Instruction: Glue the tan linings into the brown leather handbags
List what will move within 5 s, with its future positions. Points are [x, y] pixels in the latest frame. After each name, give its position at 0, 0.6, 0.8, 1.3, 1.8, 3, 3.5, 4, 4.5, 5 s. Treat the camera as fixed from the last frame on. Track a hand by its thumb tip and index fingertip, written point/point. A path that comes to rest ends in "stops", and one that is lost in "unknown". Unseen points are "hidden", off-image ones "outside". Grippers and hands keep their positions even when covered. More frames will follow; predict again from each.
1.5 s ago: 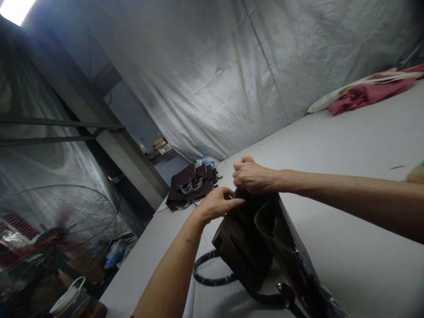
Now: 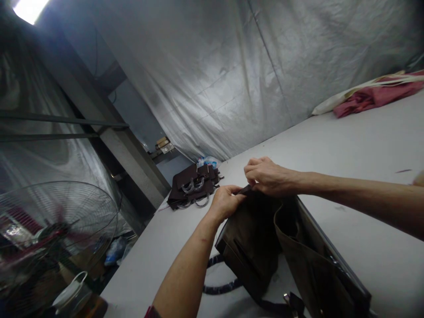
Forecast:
brown leather handbag with tan lining: [278, 249] [268, 246] [256, 246] [269, 243] [270, 243] [271, 236] [269, 237] [270, 235] [271, 235] [279, 244]
left hand: [246, 199]/[249, 194] [244, 192]/[244, 197] [223, 195]/[223, 202] [220, 210]/[227, 195] [234, 203]/[232, 204] [230, 193]/[226, 199] [230, 193]/[226, 199] [231, 194]/[227, 198] [233, 201]/[221, 194] [231, 215]/[228, 204]
right hand: [255, 187]/[254, 190] [250, 185]/[246, 185] [256, 180]/[248, 172] [296, 224]/[274, 197] [290, 209]/[280, 203] [285, 188]/[277, 189] [259, 189]/[263, 191] [242, 191]/[244, 194] [241, 194]/[239, 198] [257, 194]/[251, 197]

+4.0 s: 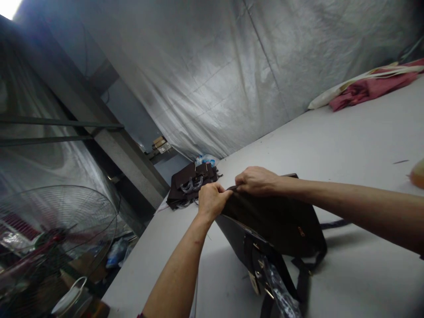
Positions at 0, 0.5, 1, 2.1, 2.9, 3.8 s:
brown leather handbag with tan lining: [270, 231] [271, 231] [279, 240] stops
left hand: [229, 191]/[226, 196] [232, 198]/[220, 192] [231, 212]/[227, 201] [232, 205]/[230, 199] [233, 196]/[233, 198] [232, 195]/[234, 198]
right hand: [241, 188]/[243, 191] [240, 191]/[238, 195] [256, 190]/[250, 193] [232, 195]/[229, 198] [234, 192]/[234, 196] [243, 192]/[239, 192]

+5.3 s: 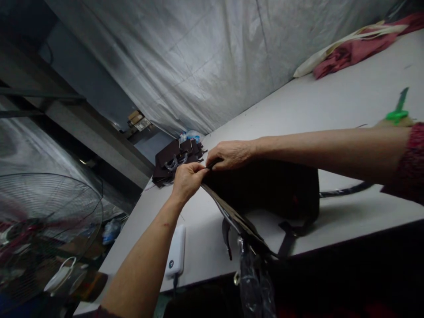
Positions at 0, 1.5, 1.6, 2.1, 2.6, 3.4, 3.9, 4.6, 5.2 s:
brown leather handbag with tan lining: [258, 201] [236, 196] [240, 203] [242, 212] [243, 208] [247, 209] [248, 209] [248, 207] [253, 203]
left hand: [208, 170]/[208, 174] [196, 206]/[194, 191] [197, 211]/[193, 195] [207, 211]/[201, 199] [206, 211]/[201, 200] [207, 210]/[202, 196] [207, 205]/[204, 196] [203, 198]/[207, 198] [209, 197]/[210, 191]

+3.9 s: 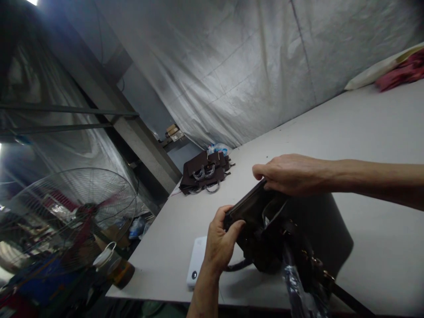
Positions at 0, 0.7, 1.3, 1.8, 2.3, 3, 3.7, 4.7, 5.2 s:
brown leather handbag with tan lining: [289, 234] [289, 233] [295, 229] [297, 228] [292, 229] [292, 227] [283, 229] [278, 229] [279, 226]
left hand: [241, 221]/[237, 210] [238, 212]/[241, 213] [244, 213]/[244, 207] [244, 211]/[249, 215] [261, 197]/[265, 198] [260, 199]/[268, 195] [269, 184]/[267, 187] [264, 186]/[266, 177] [264, 186]/[274, 176]
right hand: [268, 183]/[261, 180] [268, 182]/[266, 183] [270, 179]/[267, 180] [270, 179]/[264, 183] [272, 179]/[270, 186] [288, 167]/[279, 173] [279, 172]/[270, 174] [285, 169]/[279, 173] [288, 165]/[281, 170]

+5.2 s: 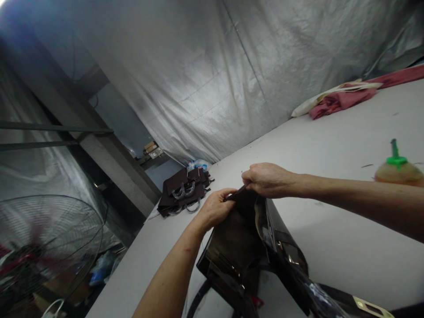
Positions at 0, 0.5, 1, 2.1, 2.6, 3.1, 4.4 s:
brown leather handbag with tan lining: [250, 247] [252, 246] [249, 252] [269, 249] [270, 249] [273, 254] [271, 249]
left hand: [235, 206]/[243, 195] [236, 206]/[248, 197] [233, 196]/[231, 201] [236, 212]/[238, 211] [229, 204]/[228, 208] [229, 202]/[227, 206] [222, 208]/[221, 211]
right hand: [253, 185]/[248, 189] [252, 185]/[249, 188] [255, 182]/[255, 180] [287, 213]/[277, 213] [270, 200]/[266, 200] [250, 199]/[256, 199] [254, 197]/[258, 204]

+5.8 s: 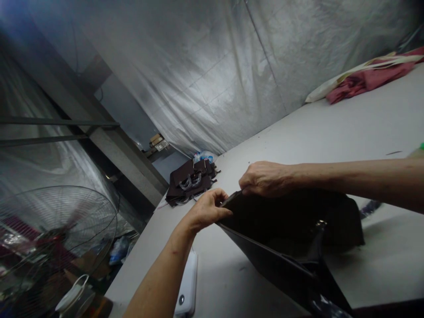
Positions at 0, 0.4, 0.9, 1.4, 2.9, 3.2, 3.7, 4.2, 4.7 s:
brown leather handbag with tan lining: [291, 240] [297, 240] [302, 239] [305, 243] [305, 233] [304, 233] [305, 231] [282, 209] [282, 206]
left hand: [235, 215]/[228, 204] [235, 213]/[227, 207] [235, 205]/[238, 205] [241, 214]/[234, 198] [238, 198]/[234, 200] [238, 196]/[235, 196] [237, 193]/[231, 188] [234, 176]/[234, 177] [240, 171]/[239, 170]
right hand: [249, 191]/[254, 195] [252, 193]/[261, 197] [252, 193]/[263, 197] [242, 192]/[246, 197] [242, 187]/[240, 195] [244, 187]/[239, 189] [245, 179]/[244, 185] [250, 165]/[249, 170] [249, 165]/[248, 169]

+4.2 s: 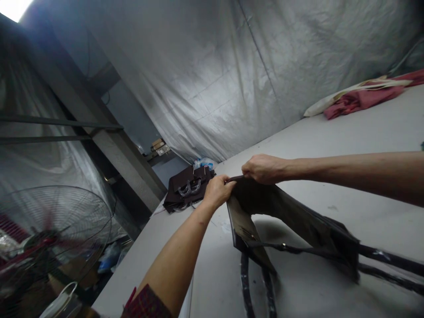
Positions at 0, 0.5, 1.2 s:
brown leather handbag with tan lining: [282, 221] [281, 218] [276, 212]
left hand: [234, 185]/[234, 186] [240, 180]/[239, 180] [244, 179]/[241, 179]
right hand: [250, 175]/[249, 180] [249, 175]/[248, 179] [264, 178]/[267, 182]

